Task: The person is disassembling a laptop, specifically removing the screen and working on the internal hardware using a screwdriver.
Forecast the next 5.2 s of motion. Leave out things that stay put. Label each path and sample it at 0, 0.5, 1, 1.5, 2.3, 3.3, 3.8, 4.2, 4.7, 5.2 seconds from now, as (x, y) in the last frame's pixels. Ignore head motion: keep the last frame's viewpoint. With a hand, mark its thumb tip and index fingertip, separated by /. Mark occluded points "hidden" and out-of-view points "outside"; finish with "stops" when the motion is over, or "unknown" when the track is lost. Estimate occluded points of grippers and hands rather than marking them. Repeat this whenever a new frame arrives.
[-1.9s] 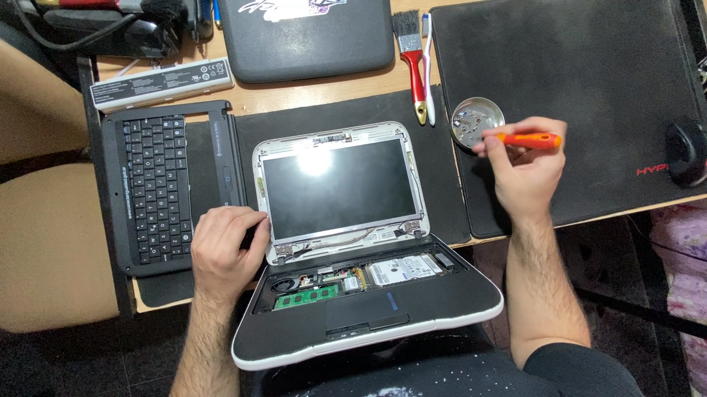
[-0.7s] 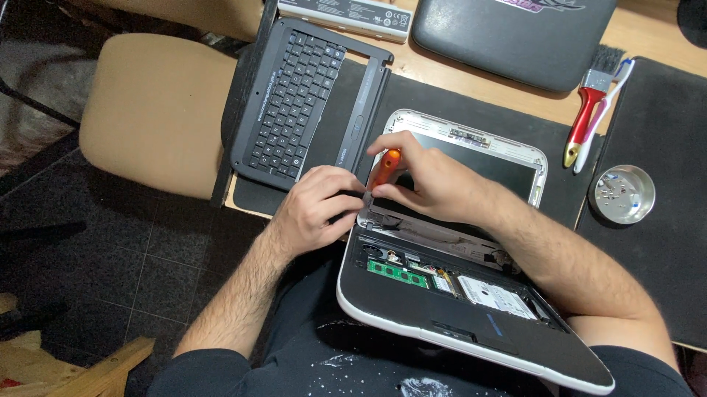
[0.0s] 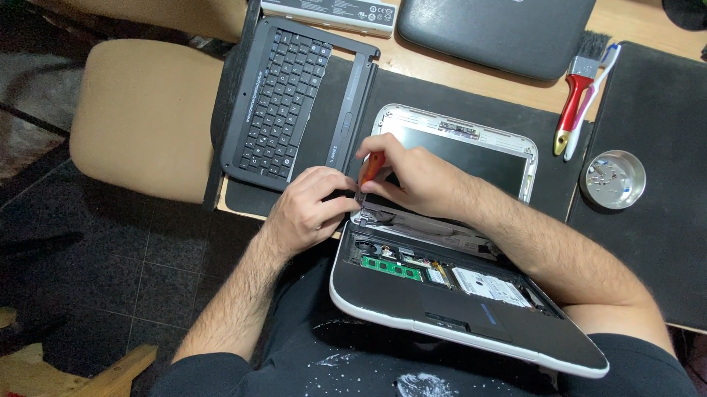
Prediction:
orange-handled screwdriver: (371, 171) (350, 188) (352, 181) (357, 171) (354, 184) (354, 176) (364, 184) (359, 185) (353, 177) (360, 182)
right hand: (367, 185)/(361, 152) (347, 195)/(325, 182) (355, 176)/(337, 187) (358, 176)/(338, 164) (355, 179)/(337, 177) (356, 171)/(330, 179) (353, 203)/(348, 172) (347, 201)/(346, 180) (357, 170)/(335, 186) (350, 206)/(344, 178)

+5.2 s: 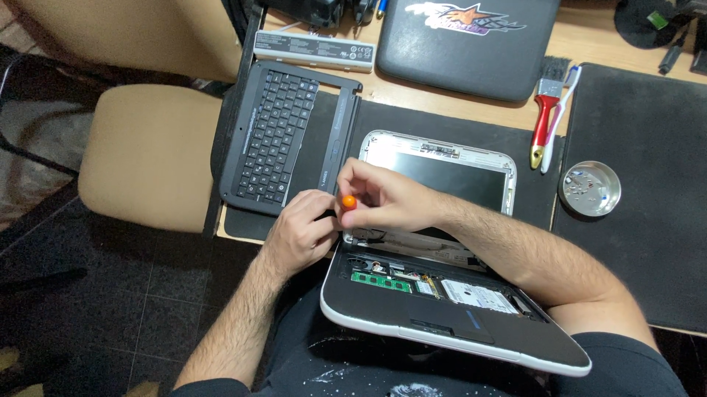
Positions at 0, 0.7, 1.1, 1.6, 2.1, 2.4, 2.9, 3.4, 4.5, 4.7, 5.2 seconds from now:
orange-handled screwdriver: (349, 203) (345, 185) (361, 174) (366, 171) (362, 178) (365, 170) (362, 176) (355, 193) (653, 189) (689, 195) (590, 209)
left hand: (337, 218)/(338, 228) (342, 218)/(346, 220) (340, 222)/(345, 232) (340, 225)/(348, 231) (341, 227)/(349, 232) (342, 226)/(353, 230) (343, 226)/(355, 228) (342, 228)/(351, 231) (353, 208)/(365, 207) (377, 188)/(384, 181) (394, 175)/(386, 129)
right hand: (340, 225)/(334, 200) (351, 171)/(331, 177) (359, 170)/(351, 155) (353, 190)/(354, 163) (350, 199)/(350, 172) (351, 188)/(355, 161) (350, 194)/(351, 169) (350, 203)/(346, 186) (611, 174)/(616, 180) (657, 178)/(672, 186) (580, 213)/(554, 216)

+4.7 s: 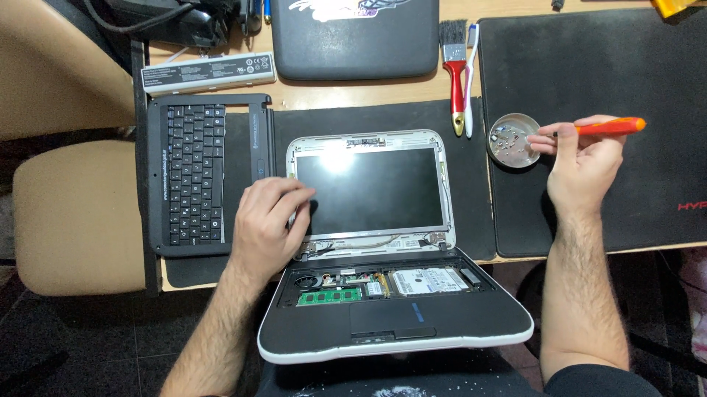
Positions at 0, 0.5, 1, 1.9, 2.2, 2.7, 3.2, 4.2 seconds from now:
orange-handled screwdriver: (599, 129) (514, 166) (516, 189) (469, 177) hidden hidden hidden (463, 205)
LCD screen panel: (369, 191) (369, 191) (373, 188) (373, 181) (371, 181) (374, 188) (385, 216) (380, 271)
left hand: (305, 201)/(310, 192) (321, 183)/(298, 140) (296, 191)/(267, 150) (315, 175)/(293, 130) (309, 155)/(305, 132) (307, 164)/(301, 156) (299, 232)/(301, 232) (313, 248)/(310, 236)
right hand: (569, 120)/(583, 124) (505, 173)/(486, 180) (507, 188)/(488, 200) (469, 191)/(480, 167) (438, 158)/(445, 121) (439, 159)/(453, 136) (465, 223)/(464, 209) (483, 205)/(483, 195)

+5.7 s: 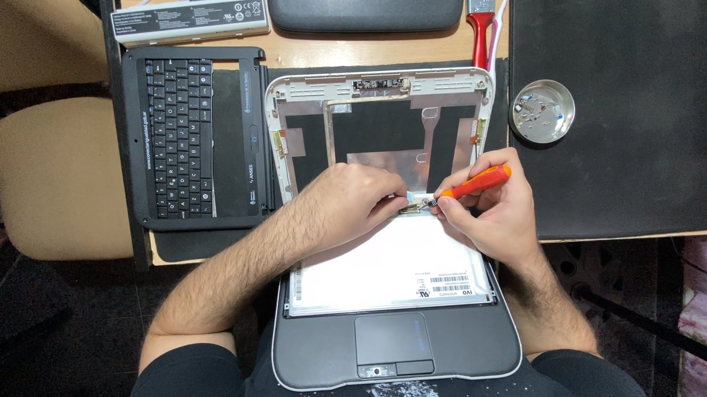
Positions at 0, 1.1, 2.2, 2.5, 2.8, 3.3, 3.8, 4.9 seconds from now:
orange-handled screwdriver: (470, 185) (468, 191) (458, 192) (457, 192) (455, 193) (473, 198) (526, 173) hidden
LCD screen panel: (387, 256) (386, 257) (387, 258) (387, 258) (386, 258) (387, 258) (388, 255) (438, 178)
left hand: (401, 196)/(400, 198) (401, 196)/(400, 199) (399, 196)/(402, 198) (399, 196)/(402, 196) (399, 197)/(403, 197) (401, 194)/(404, 192) (313, 206)/(327, 201) (331, 190)/(333, 198)
right hand: (439, 205)/(471, 171) (439, 207)/(469, 177) (430, 210)/(457, 180) (428, 209)/(455, 182) (433, 209)/(459, 182) (442, 209)/(474, 183) (502, 188)/(536, 133) (520, 221)/(523, 194)

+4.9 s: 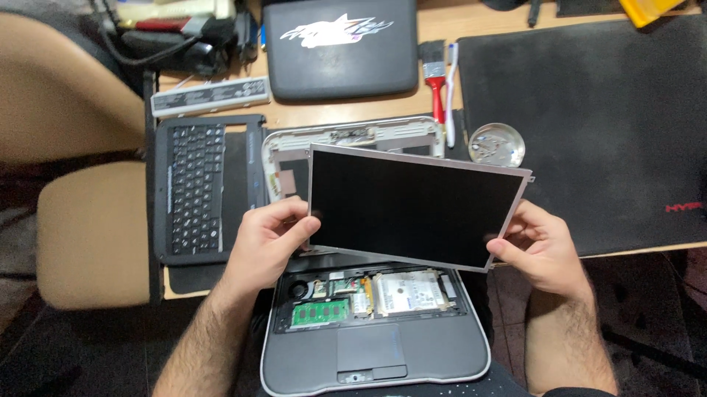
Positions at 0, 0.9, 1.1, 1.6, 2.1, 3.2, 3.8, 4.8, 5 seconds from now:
partly disassembled laptop: (367, 262) (359, 255) (356, 251) (357, 251) (358, 249) (358, 251) (365, 246) (365, 201) (364, 196)
LCD screen panel: (409, 207) (599, 112) (589, 114) (615, 102) (630, 79) (651, 69) (617, 75) stops
left hand: (316, 221)/(319, 228) (275, 174)/(282, 151) (282, 175)/(284, 151) (284, 176)/(284, 150) (287, 175)/(287, 147) (283, 185)/(281, 161) (275, 239)/(273, 203) (301, 198)/(267, 160) (336, 215)/(310, 173)
right hand: (494, 244)/(493, 219) (608, 182)/(609, 162) (601, 198)/(603, 195) (575, 172)/(577, 141) (582, 145)/(586, 114) (609, 133)/(611, 102) (477, 237)/(458, 193) (423, 220)/(453, 147) (389, 231)/(403, 173)

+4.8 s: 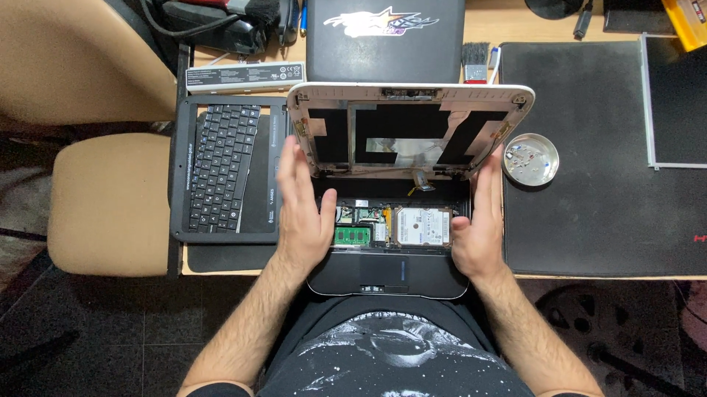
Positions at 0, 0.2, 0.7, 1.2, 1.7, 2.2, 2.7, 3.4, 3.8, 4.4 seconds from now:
orange-handled screwdriver: (495, 208) (495, 208) (495, 208) (495, 208) (495, 208) (494, 210) (502, 180) (483, 181) (482, 185) (478, 176)
partly disassembled laptop: (393, 198) (392, 193) (392, 188) (389, 189) (392, 175) (390, 174) stops
left hand: (329, 188)/(301, 146) (363, 209)/(343, 164) (391, 218)/(356, 149) (384, 212)/(352, 145) (329, 202)/(324, 171) (324, 219)/(325, 177) (335, 216)/(332, 179) (345, 216)/(340, 189) (345, 217)/(341, 191) (341, 207)/(339, 185)
right hand: (456, 225)/(492, 154) (417, 232)/(439, 175) (388, 236)/(412, 164) (398, 239)/(425, 159) (505, 222)/(491, 186) (483, 214)/(501, 191) (491, 182)/(523, 155) (474, 180)/(500, 161) (465, 183)/(488, 174) (498, 164)/(484, 156)

